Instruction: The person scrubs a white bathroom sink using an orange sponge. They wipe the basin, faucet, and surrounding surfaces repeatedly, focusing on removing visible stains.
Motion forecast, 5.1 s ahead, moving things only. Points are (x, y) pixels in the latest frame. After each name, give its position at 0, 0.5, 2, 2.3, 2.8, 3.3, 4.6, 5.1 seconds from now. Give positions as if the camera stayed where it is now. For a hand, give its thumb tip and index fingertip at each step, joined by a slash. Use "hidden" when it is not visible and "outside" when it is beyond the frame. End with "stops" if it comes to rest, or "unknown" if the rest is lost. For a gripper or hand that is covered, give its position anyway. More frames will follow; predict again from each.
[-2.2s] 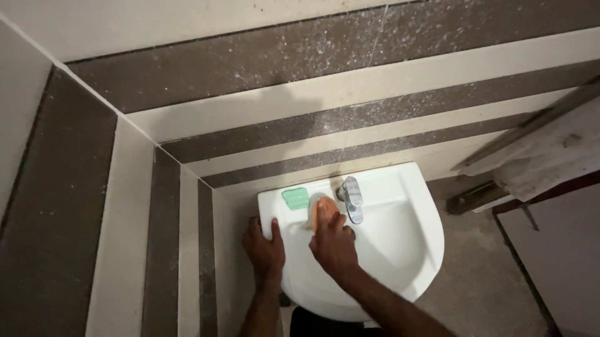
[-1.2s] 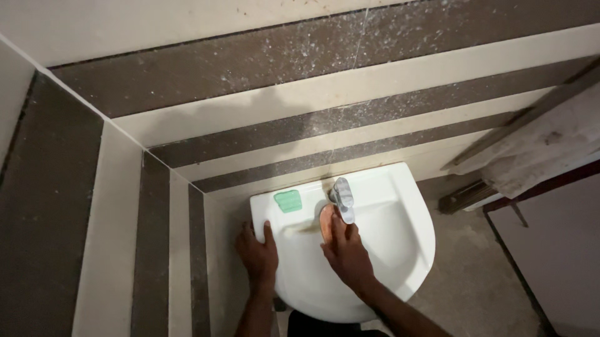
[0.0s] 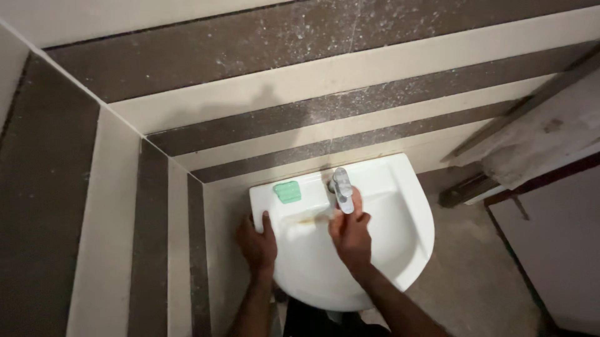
orange scrub brush: (353, 204) (337, 213) (370, 185) (387, 179) (376, 183) (364, 177) (356, 191) (354, 188)
right hand: (337, 223)/(355, 199) (337, 226)/(355, 199) (364, 198)/(378, 171) (369, 195)/(384, 170) (366, 197)/(380, 172) (356, 192)/(371, 165) (363, 183)/(349, 189) (356, 188)/(358, 174)

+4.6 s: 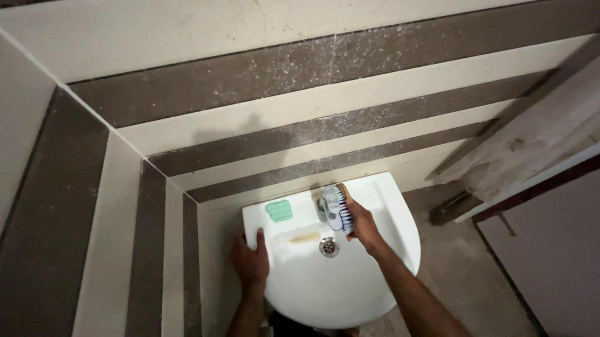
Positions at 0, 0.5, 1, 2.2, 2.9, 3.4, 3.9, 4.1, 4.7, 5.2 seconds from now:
orange scrub brush: (345, 206) (344, 203) (345, 211) (344, 200) (349, 202) (343, 201) (344, 203) (350, 229) (348, 239) (350, 233)
left hand: (262, 230)/(252, 231) (265, 228)/(248, 229) (264, 226)/(249, 224) (269, 227)/(252, 231) (279, 233)/(249, 227) stops
right hand: (351, 198)/(339, 204) (345, 203)/(347, 190) (344, 213)/(348, 195) (347, 201)/(349, 188) (351, 206)/(352, 190) (351, 200)/(351, 185) (347, 211)/(352, 193) (351, 233)/(357, 209) stops

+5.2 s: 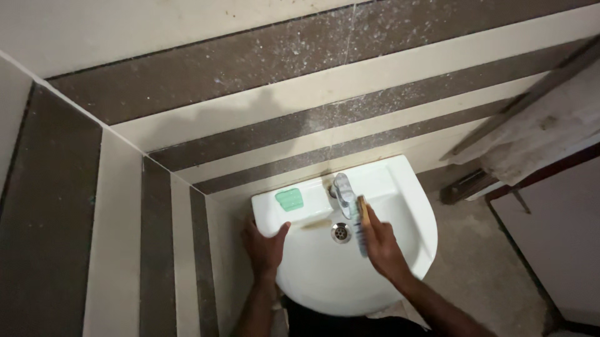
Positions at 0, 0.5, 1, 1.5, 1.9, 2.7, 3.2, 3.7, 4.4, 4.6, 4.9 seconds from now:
orange scrub brush: (362, 223) (359, 207) (357, 199) (358, 201) (356, 200) (358, 218) (355, 219) (356, 214) (353, 197) (357, 207) (356, 199)
right hand: (364, 221)/(365, 201) (363, 212)/(365, 194) (357, 206)/(362, 185) (354, 209)/(361, 183) (352, 215)/(361, 186) (345, 236)/(365, 203) (340, 233)/(363, 204) (343, 229)/(366, 199) (353, 211)/(359, 182) (354, 229)/(363, 192) (352, 215)/(362, 182)

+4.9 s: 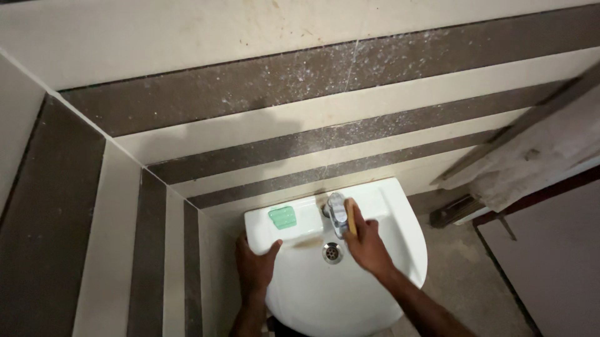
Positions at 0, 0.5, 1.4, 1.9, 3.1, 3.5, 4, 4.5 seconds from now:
orange scrub brush: (350, 218) (350, 217) (353, 234) (353, 236) (352, 215) (362, 233) (360, 239) (352, 238)
right hand: (345, 234)/(357, 202) (343, 232)/(358, 200) (348, 253)/(360, 214) (346, 256)/(365, 217) (357, 230)/(356, 200) (366, 249)/(363, 221) (365, 254)/(367, 221) (353, 256)/(366, 220)

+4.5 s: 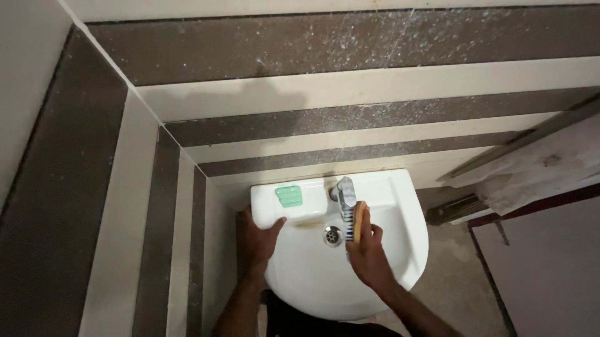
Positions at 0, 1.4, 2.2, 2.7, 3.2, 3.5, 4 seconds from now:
orange scrub brush: (355, 223) (358, 217) (358, 213) (355, 218) (358, 215) (359, 199) (362, 198)
right hand: (354, 240)/(372, 206) (344, 232)/(366, 199) (353, 222)/(370, 197) (341, 236)/(366, 212) (354, 234)/(373, 208) (373, 192)/(362, 187) (373, 194)/(359, 192)

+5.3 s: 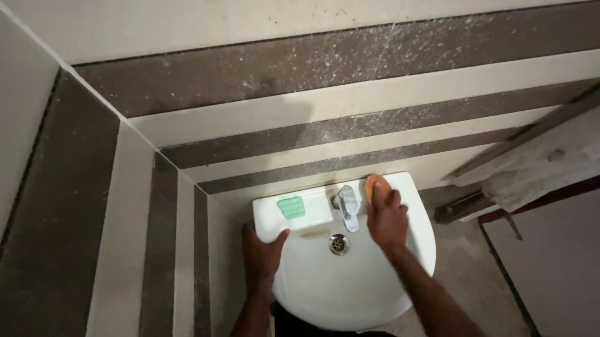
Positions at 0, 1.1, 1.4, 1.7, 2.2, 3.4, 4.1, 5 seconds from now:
orange scrub brush: (377, 192) (402, 188) (407, 190) (405, 189) (418, 191) (411, 218) (425, 209) (415, 245)
right hand: (366, 210)/(371, 187) (389, 200)/(398, 181) (392, 200)/(401, 181) (395, 195)/(404, 177) (402, 203)/(418, 184) (407, 232)/(414, 209) (417, 224)/(423, 201) (414, 264)/(410, 241)

